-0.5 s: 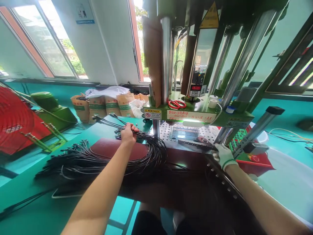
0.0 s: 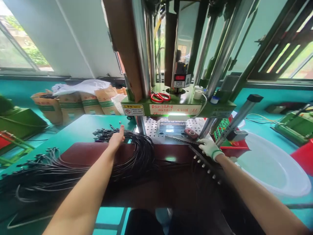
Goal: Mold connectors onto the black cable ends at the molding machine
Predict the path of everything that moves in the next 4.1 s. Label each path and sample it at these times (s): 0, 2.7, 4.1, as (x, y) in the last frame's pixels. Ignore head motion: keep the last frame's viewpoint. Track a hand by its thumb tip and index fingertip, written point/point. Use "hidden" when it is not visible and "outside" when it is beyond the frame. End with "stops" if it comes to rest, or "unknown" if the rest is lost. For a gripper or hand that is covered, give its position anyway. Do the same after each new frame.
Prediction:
bunch of black cables: (188, 170) (178, 140) (178, 140)
left hand: (124, 126)/(125, 137) (169, 125)/(167, 125) (169, 126)/(168, 125)
right hand: (200, 146)/(197, 142) (182, 125)/(183, 126) (176, 125)/(178, 123)

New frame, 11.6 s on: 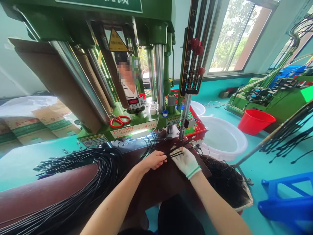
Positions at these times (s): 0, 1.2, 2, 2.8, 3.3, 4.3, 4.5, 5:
bunch of black cables: (167, 156) (172, 189) (158, 174) (169, 176) (168, 177) (167, 182) stops
left hand: (169, 156)/(165, 161) (176, 178)/(180, 186) (162, 159)/(162, 165) (180, 167)/(176, 169) (178, 169)/(174, 173) (174, 164)/(173, 172) (174, 164)/(173, 172) (171, 160)/(170, 168)
right hand: (181, 148)/(181, 148) (175, 149)/(163, 143) (166, 142)/(162, 137) (181, 158)/(178, 164) (178, 163)/(174, 162) (180, 163)/(175, 155) stops

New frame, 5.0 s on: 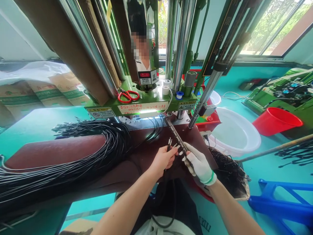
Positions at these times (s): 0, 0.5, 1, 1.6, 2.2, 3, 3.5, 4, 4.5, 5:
left hand: (179, 147)/(176, 154) (176, 145)/(175, 153) (155, 137)/(158, 143) (175, 142)/(169, 146) (173, 141)/(169, 146) (158, 132)/(160, 137) (168, 138)/(166, 145) (167, 139)/(165, 145) (164, 137)/(162, 146) (163, 137)/(158, 147)

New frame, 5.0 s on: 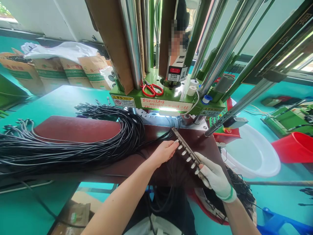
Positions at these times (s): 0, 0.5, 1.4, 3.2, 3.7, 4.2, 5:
metal connector fixture bar: (191, 154) (189, 155) (193, 145) stops
bunch of black cables: (167, 131) (167, 131) (167, 131) (167, 131) (167, 131) (167, 131) (172, 120)
bunch of black cables: (173, 168) (172, 169) (177, 156) stops
left hand: (181, 141)/(172, 150) (180, 143)/(172, 153) (157, 138)/(156, 142) (168, 132)/(165, 136) (168, 132)/(166, 135) (167, 132)/(165, 135) (174, 115)/(177, 116)
right hand: (201, 163)/(196, 154) (199, 167)/(195, 156) (200, 155)/(202, 157) (198, 132)/(195, 131) unknown

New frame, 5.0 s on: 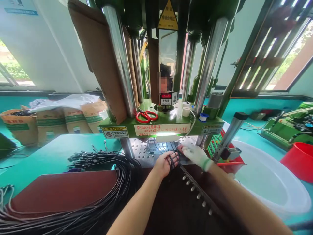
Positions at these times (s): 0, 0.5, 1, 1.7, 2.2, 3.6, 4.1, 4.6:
metal connector fixture bar: hidden hidden hidden (192, 160) (199, 169) (195, 169) stops
bunch of black cables: (170, 159) (169, 156) (175, 168) (72, 163) (113, 160) hidden hidden hidden
bunch of black cables: (183, 202) (183, 202) (183, 202) (183, 202) (183, 202) (176, 159) (174, 158) (173, 159)
left hand: (171, 152)/(174, 152) (171, 149)/(173, 144) (177, 157)/(180, 161) (61, 150)/(65, 154) (99, 154)/(98, 170) (174, 150)/(176, 152) (171, 145)/(174, 146) (161, 139)/(163, 143)

